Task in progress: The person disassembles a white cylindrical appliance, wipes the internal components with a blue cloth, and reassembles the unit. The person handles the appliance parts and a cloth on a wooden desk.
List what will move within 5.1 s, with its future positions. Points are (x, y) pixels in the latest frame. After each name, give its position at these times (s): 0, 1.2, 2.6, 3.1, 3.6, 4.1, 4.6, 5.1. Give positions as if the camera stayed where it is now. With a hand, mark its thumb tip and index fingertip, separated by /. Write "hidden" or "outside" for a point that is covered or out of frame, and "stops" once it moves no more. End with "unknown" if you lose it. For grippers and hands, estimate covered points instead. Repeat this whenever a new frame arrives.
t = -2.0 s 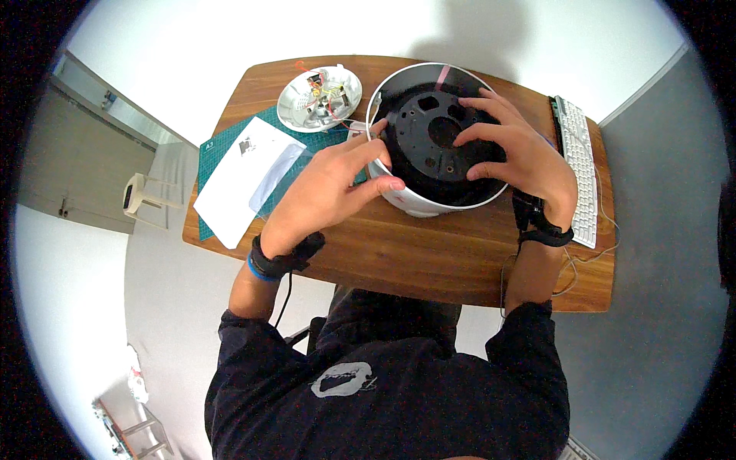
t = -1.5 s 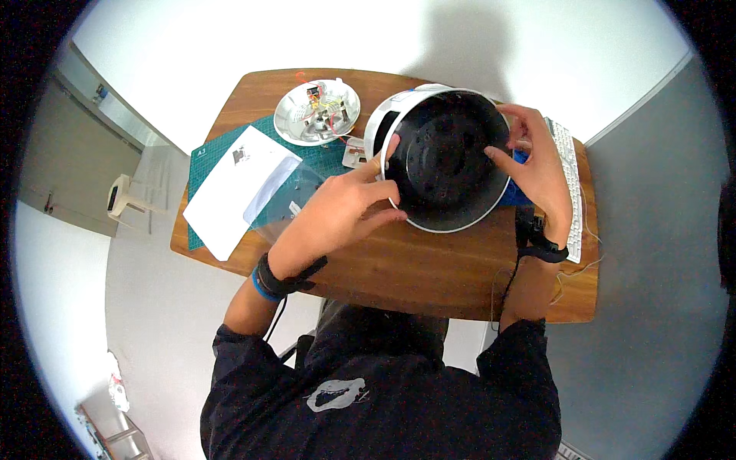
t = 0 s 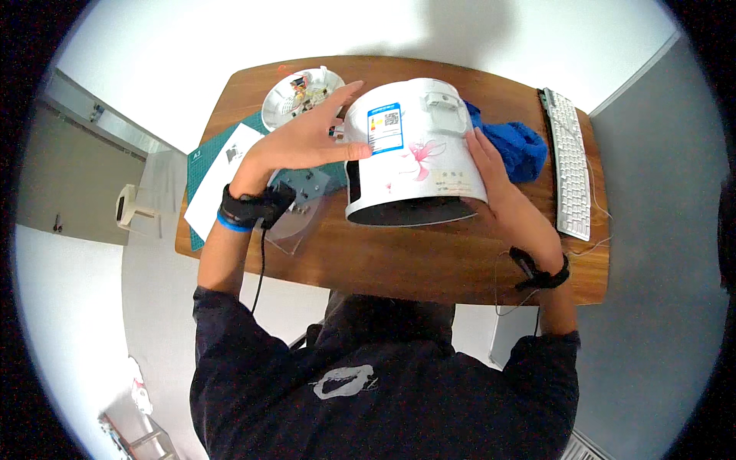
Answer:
white rice cooker body: (414, 155) (426, 167) (409, 216) (386, 228) (386, 171) stops
white rice cooker lid: (408, 90) (416, 95) (416, 141) (401, 157) (403, 153) (412, 124) (295, 167) (285, 176)
blue cloth: (513, 149) (513, 149) (513, 149) (513, 149) (513, 149) (499, 156) (506, 98) (277, 237)
left hand: (363, 153)/(359, 88) (381, 167)/(375, 95) (393, 190)/(394, 146) (408, 138)/(408, 93) (416, 126)/(413, 104) (400, 108)/(406, 67) (277, 181)/(261, 129) (280, 202)/(259, 147)
right hand: (470, 199)/(470, 133) (457, 159)/(454, 81) (465, 201)/(449, 168) (422, 237)/(397, 214) (476, 144)/(477, 111) (502, 164)/(498, 127) (530, 123)/(541, 68) (382, 198)/(341, 143)

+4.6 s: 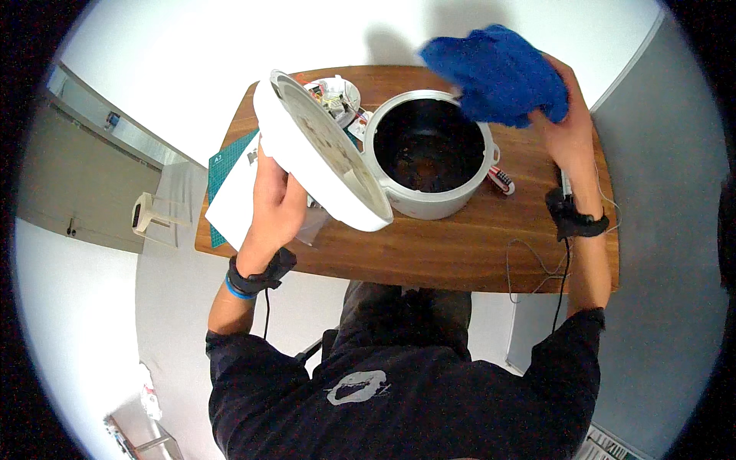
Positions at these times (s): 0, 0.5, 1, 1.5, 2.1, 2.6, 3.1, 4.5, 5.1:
white rice cooker lid: (322, 152) (312, 163) (316, 173) (319, 174) (324, 169) (345, 161) (332, 160) (342, 185) (401, 179)
blue cloth: (497, 77) (363, 160) (351, 156) (360, 167) (358, 176) (398, 176) (377, 191) (450, 217) (433, 268)
left hand: (306, 164)/(292, 118) (306, 188)/(288, 137) (315, 200)/(304, 161) (321, 197)/(309, 159) (327, 193)/(316, 153) (338, 181)/(329, 149) (334, 177)/(324, 141) (343, 212)/(340, 176) (386, 207)/(369, 154)
right hand: (528, 111)/(533, 61) (400, 180)/(363, 130) (387, 147)/(346, 141) (392, 174)/(366, 178) (387, 179)/(364, 184) (397, 160)/(371, 160) (383, 158)/(355, 156) (475, 157)/(437, 152) (480, 198)/(453, 194)

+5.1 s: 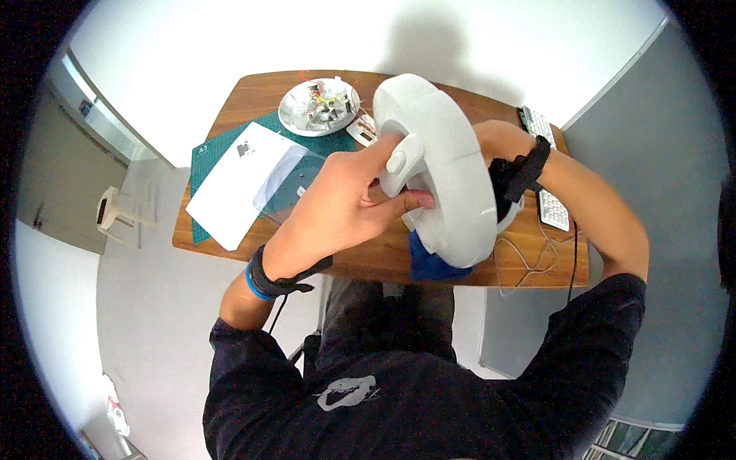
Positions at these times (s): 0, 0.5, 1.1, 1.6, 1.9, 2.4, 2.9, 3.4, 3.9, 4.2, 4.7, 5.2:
white rice cooker body: (501, 207) (501, 207) (501, 207) (468, 155) (462, 158) (455, 153) (460, 158) (480, 159) (480, 159) (469, 167) (454, 180) (441, 190)
white rice cooker lid: (437, 170) (431, 151) (420, 151) (405, 152) (392, 161) (364, 155) (366, 154) (366, 158) (405, 140) (468, 134) (450, 164) (436, 167)
blue cloth: (435, 262) (441, 234) (462, 188) (450, 195) (447, 215) (439, 195) (433, 203) (447, 173) (469, 126) (516, 114) (502, 154) (502, 154)
left hand: (421, 195)/(408, 146) (424, 178)/(408, 125) (419, 168)/(401, 123) (397, 173)/(392, 137) (378, 186)/(378, 140) (352, 183)/(353, 144) (386, 167)/(391, 117) (412, 146)/(417, 99) (397, 162)/(377, 100) (453, 153)/(445, 98) (456, 169)/(471, 139) (384, 185)/(374, 137)
right hand: (477, 198)/(449, 195) (472, 175)/(430, 163) (481, 166)/(450, 141) (477, 173)/(451, 159) (482, 209)/(452, 199) (472, 167)/(451, 153) (452, 175)/(431, 174) (453, 161)/(435, 154) (506, 117)/(491, 93) (539, 133)/(522, 104) (512, 189)/(492, 130) (491, 211)/(462, 132)

